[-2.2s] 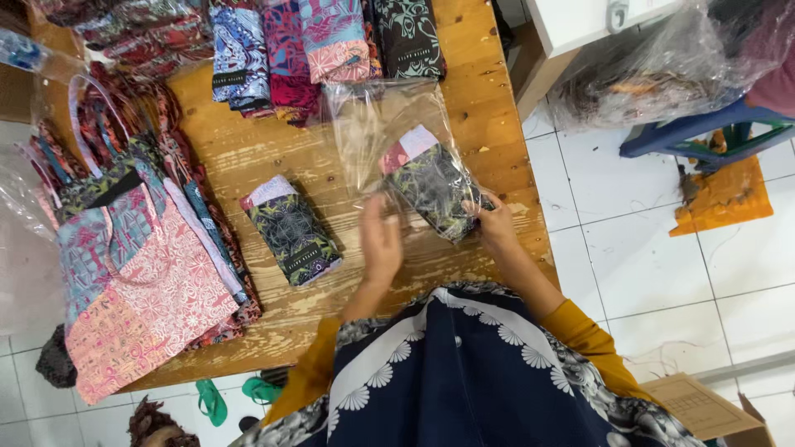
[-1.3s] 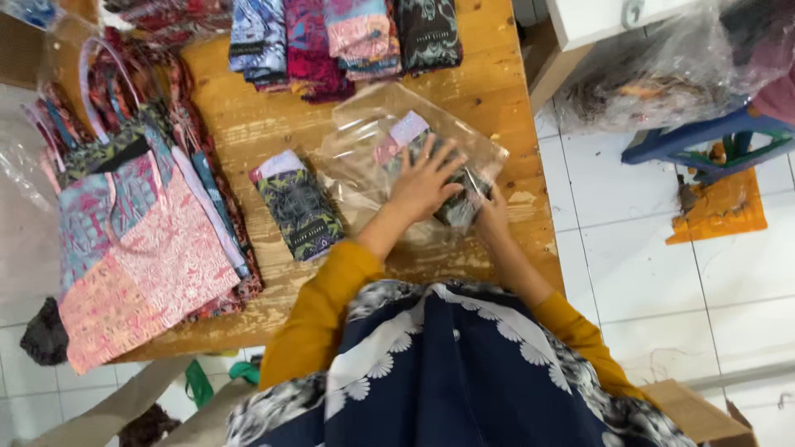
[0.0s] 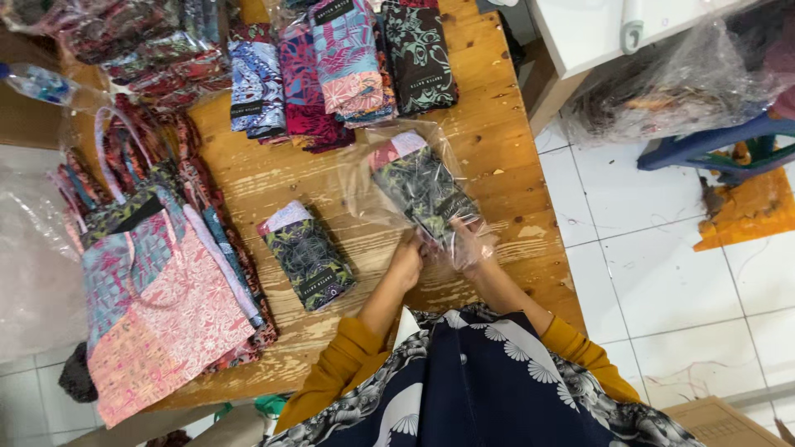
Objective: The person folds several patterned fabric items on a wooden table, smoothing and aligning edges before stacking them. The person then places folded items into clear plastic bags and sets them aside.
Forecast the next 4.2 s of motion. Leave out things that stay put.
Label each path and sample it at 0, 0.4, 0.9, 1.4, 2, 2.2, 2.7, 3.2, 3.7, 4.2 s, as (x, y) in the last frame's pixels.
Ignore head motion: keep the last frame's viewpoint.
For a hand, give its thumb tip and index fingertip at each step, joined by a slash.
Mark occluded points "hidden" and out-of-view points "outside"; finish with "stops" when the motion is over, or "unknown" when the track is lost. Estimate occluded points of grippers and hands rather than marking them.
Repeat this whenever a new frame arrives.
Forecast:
folded dark green-patterned fabric with lilac end: (424, 186) (416, 176) (420, 193) (421, 183) (399, 172) stops
folded dark green-patterned fabric with lilac end: (306, 255) (306, 255) (306, 255) (306, 255) (306, 255) (306, 255) (306, 255) (299, 236) (300, 274) (427, 306)
clear plastic bag: (416, 192) (416, 192) (421, 208) (418, 201) (422, 206) (426, 207) (419, 202) (412, 192) (412, 192) (399, 204)
left hand: (418, 232)/(422, 225) (410, 249)/(418, 238) (396, 248)/(403, 245) (398, 262)/(406, 262) (380, 252)/(394, 245) (413, 253)/(430, 251) (417, 261)/(424, 253) (285, 247)/(267, 244) (303, 287)/(294, 271) (398, 333)/(375, 295)
right hand: (458, 220)/(455, 216) (462, 234)/(461, 218) (426, 264)/(408, 248) (412, 242)/(402, 231) (446, 239)/(440, 224) (459, 241)/(460, 214) (442, 230)/(439, 200) (427, 258)/(421, 239) (304, 275)/(312, 261) (446, 316)/(440, 277)

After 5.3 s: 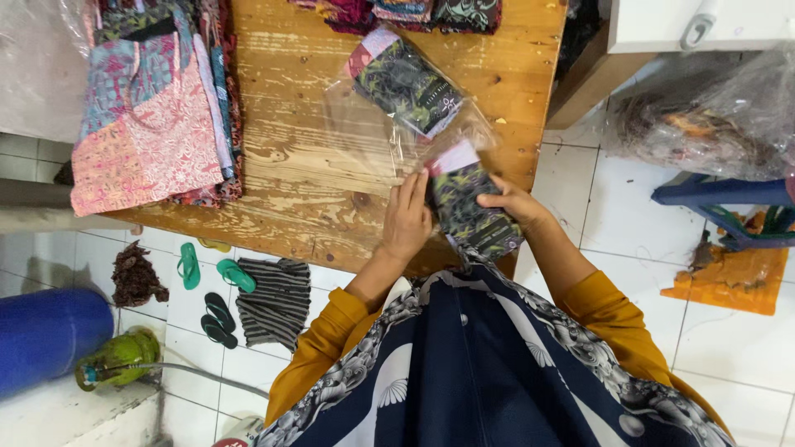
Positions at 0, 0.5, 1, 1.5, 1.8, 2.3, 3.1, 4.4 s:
folded dark green-patterned fabric with lilac end: (405, 82) (405, 82) (405, 82) (405, 82) (405, 82) (405, 82) (383, 84) (411, 127)
folded dark green-patterned fabric with lilac end: (470, 201) (427, 180) (409, 185) (395, 174) (391, 174) (386, 163) (342, 123) (367, 149)
clear plastic bag: (407, 109) (399, 110) (382, 113) (391, 118) (381, 119) (392, 123) (381, 130) (395, 159)
left hand: (420, 206)/(424, 170) (419, 222)/(432, 191) (381, 190)/(366, 182) (394, 200)/(369, 185) (393, 202)/(367, 191) (398, 201)/(375, 186) (357, 179)/(367, 186) (394, 184)/(381, 151)
right hand: (482, 201)/(468, 180) (437, 173)/(435, 168) (416, 176)/(415, 163) (439, 171)/(437, 167) (462, 140)/(477, 110) (434, 190)/(440, 193) (433, 129)/(435, 140) (397, 148)/(395, 114)

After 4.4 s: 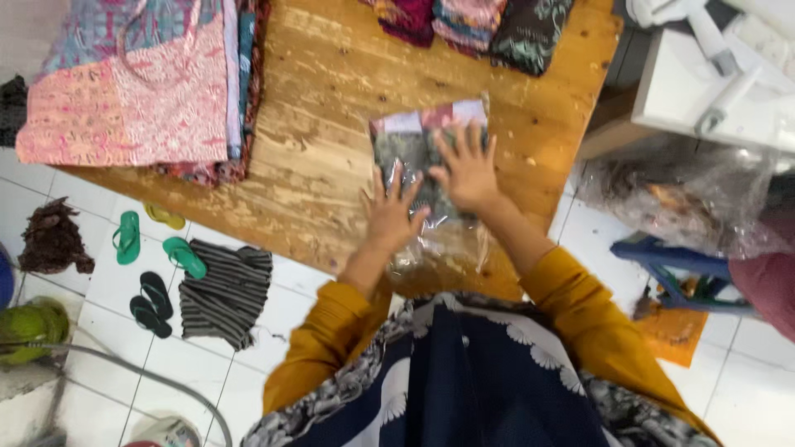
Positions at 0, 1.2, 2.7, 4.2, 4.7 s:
folded dark green-patterned fabric with lilac end: (458, 155) (403, 160) (382, 154) (375, 120) (371, 135)
folded dark green-patterned fabric with lilac end: (401, 168) (473, 153) (443, 147) (434, 129) (424, 138)
clear plastic bag: (431, 184) (445, 178) (421, 175) (409, 151) (405, 166)
left hand: (425, 211)/(416, 173) (389, 212)/(374, 187) (414, 252)/(415, 238) (383, 172)/(368, 164) (391, 175)/(388, 187)
right hand: (438, 175)/(443, 137) (500, 131)/(498, 69) (450, 85)/(449, 80) (368, 167)/(367, 132) (443, 170)/(456, 161)

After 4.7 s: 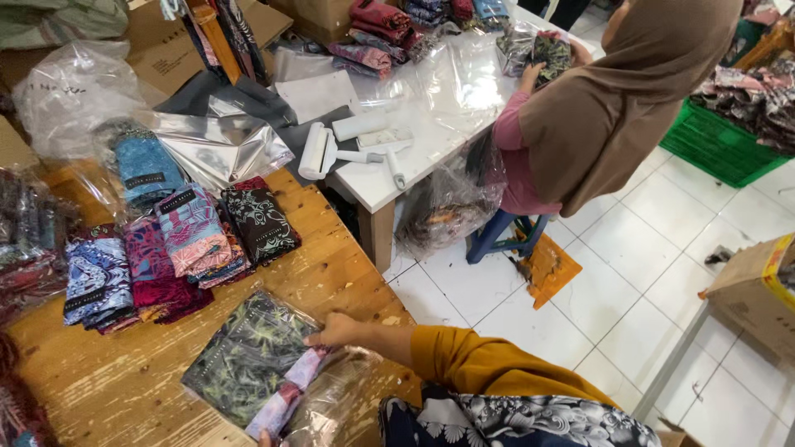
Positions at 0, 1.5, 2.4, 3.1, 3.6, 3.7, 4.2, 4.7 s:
folded dark green-patterned fabric with lilac end: (236, 379) (225, 360) stops
folded dark green-patterned fabric with lilac end: (276, 338) (266, 311) stops
clear plastic bag: (276, 372) (249, 379) (241, 373) (251, 343) (271, 325) (271, 325) (263, 316) (259, 342)
left hand: (277, 388)/(288, 396) (289, 446)/(292, 438) outside/(300, 444) (293, 443)/(292, 437) outside outside (325, 408)/(308, 412) (297, 446)/outside
right hand: (307, 342)/(313, 326) (308, 445)/outside outside/(300, 444) (543, 211)/(548, 210) unknown

